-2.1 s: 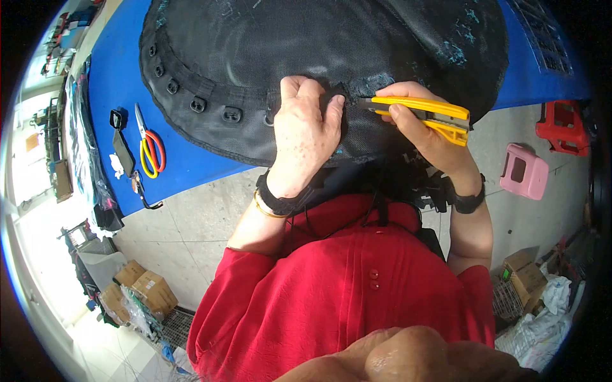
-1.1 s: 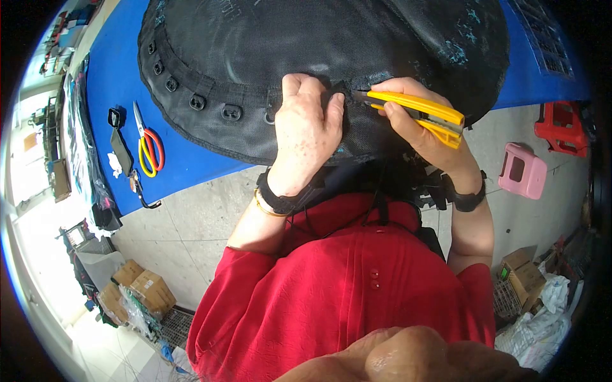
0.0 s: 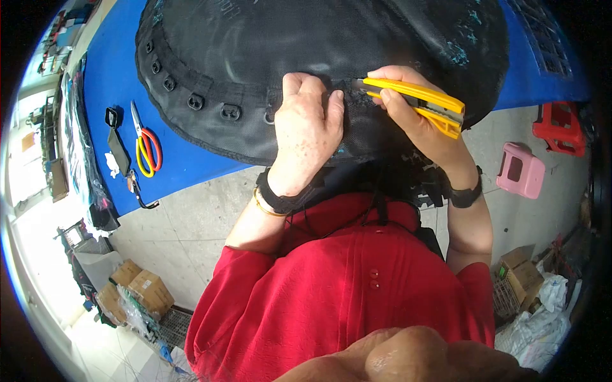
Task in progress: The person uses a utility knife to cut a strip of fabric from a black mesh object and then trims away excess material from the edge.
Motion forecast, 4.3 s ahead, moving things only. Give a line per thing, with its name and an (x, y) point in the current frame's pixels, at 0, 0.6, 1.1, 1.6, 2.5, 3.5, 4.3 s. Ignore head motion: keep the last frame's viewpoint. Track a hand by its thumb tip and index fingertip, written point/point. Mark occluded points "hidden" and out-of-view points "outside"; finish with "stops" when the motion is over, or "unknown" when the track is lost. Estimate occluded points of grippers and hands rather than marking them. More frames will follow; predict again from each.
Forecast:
yellow utility knife: (416, 97) (415, 106) (431, 121) (474, 107) (450, 87) (451, 80) (454, 80)
round black mesh mat with webbing strip: (320, 55) (320, 55) (325, 52) (336, 43) (318, 45) (305, 47) (303, 49)
left hand: (340, 93)/(323, 91) (340, 93)/(322, 90) (340, 93)/(322, 89) (338, 99)/(323, 84) (320, 98)/(310, 87) (312, 105)/(312, 87) (305, 116)/(311, 88)
right hand: (385, 96)/(379, 83) (384, 106)/(381, 92) (404, 116)/(399, 100) (451, 91)/(454, 67) (425, 78)/(423, 54) (432, 72)/(427, 53) (432, 71)/(427, 50)

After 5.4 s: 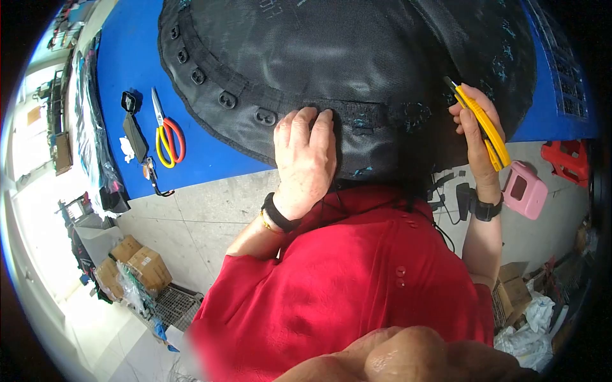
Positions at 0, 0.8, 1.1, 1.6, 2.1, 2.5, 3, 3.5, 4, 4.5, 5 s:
yellow utility knife: (482, 123) (482, 124) (483, 127) (472, 144) (446, 137) (441, 136) (449, 146) (451, 144) (441, 134) stops
round black mesh mat with webbing strip: (344, 65) (353, 67) (361, 66) (369, 66) (360, 67) stops
left hand: (326, 127)/(328, 111) (326, 127)/(332, 111) (339, 124)/(344, 102) (380, 110)/(368, 105) (373, 110)/(362, 107) stops
right hand: (467, 109)/(464, 88) (463, 111)/(464, 88) (464, 113)/(464, 89) (453, 135)/(448, 106) (422, 131)/(411, 106) (417, 129)/(408, 107) (424, 140)/(417, 122) (426, 138)/(419, 122) (419, 127)/(411, 107) stops

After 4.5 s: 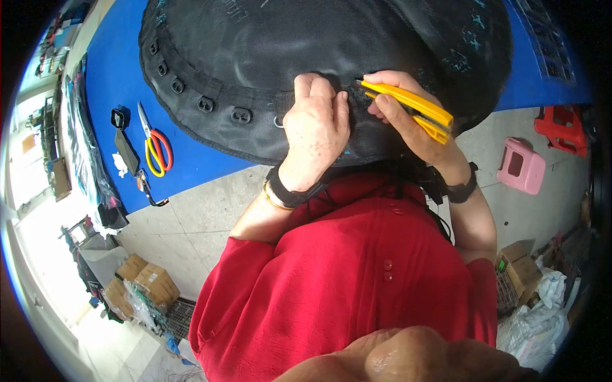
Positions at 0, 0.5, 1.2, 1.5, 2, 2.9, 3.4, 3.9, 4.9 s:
yellow utility knife: (409, 104) (408, 104) (419, 115) (422, 115) (414, 111) (421, 121) stops
right hand: (382, 100)/(373, 82) (381, 102)/(373, 85) (394, 111)/(381, 99) (397, 111)/(384, 99) (388, 109)/(377, 93) (398, 119)/(386, 105) (390, 111)/(379, 95) (390, 114)/(379, 99) (391, 113)/(381, 101)

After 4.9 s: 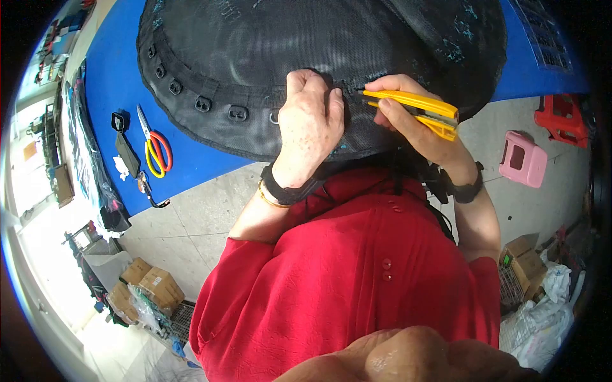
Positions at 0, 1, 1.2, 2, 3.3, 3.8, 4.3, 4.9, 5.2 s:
yellow utility knife: (412, 106) (403, 98) (405, 99) (416, 109) (415, 111) (418, 114) (409, 109) (423, 113) (431, 114)
right hand: (384, 103)/(373, 92) (375, 98)/(366, 82) (377, 101)/(367, 84) (389, 107)/(377, 93) (387, 111)/(378, 97) (393, 111)/(381, 98) (381, 108)/(372, 92) (398, 109)/(385, 97) (405, 111)/(395, 94)

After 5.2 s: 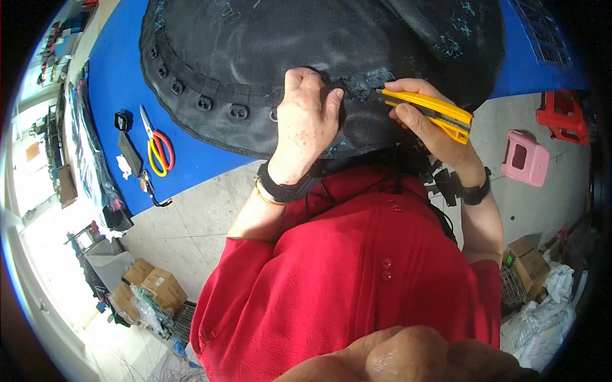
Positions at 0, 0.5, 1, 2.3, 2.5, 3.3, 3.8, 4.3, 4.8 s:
yellow utility knife: (428, 109) (433, 101) (442, 89) (417, 90) (412, 94) (407, 95) (382, 84) (385, 93) (385, 97)
round black mesh mat with webbing strip: (321, 51) (323, 45) (317, 29) (301, 14) (300, 17) (303, 21) stops
left hand: (339, 90)/(322, 84) (337, 87)/(320, 80) (329, 63)/(310, 56) (335, 51)/(313, 57) (333, 51)/(314, 58) (335, 54)/(315, 57) stops
right hand: (402, 106)/(392, 90) (408, 97)/(397, 76) (414, 88)/(412, 62) (396, 109)/(407, 59) (398, 107)/(404, 62) (417, 116)/(417, 93) (391, 107)/(394, 75) (392, 113)/(390, 79) (395, 118)/(395, 90)

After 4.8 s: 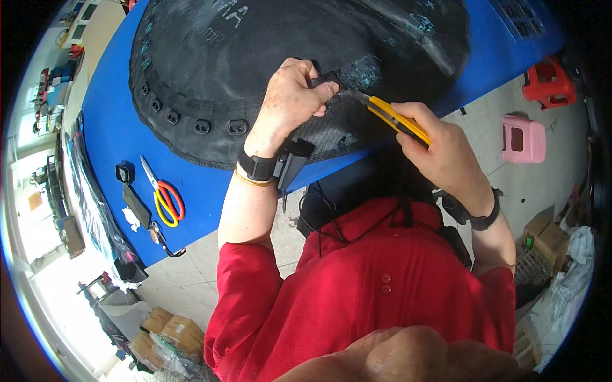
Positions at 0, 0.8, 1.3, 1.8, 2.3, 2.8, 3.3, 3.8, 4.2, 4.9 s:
yellow utility knife: (392, 117) (387, 105) (392, 114) (393, 109) (381, 100) (390, 111) (392, 113) (380, 96) (380, 93) (392, 97)
round black mesh mat with webbing strip: (297, 53) (297, 53) (298, 52) (295, 51) (295, 52) (295, 52) (293, 51) (299, 51) (305, 52) (313, 51)
right hand: (405, 135)/(400, 107) (395, 121)/(389, 93) (401, 131)/(395, 105) (402, 127)/(398, 98) (390, 115)/(386, 89) (400, 128)/(394, 100) (401, 131)/(398, 103) (389, 113)/(385, 86) (392, 109)/(383, 82) (405, 114)/(391, 83)

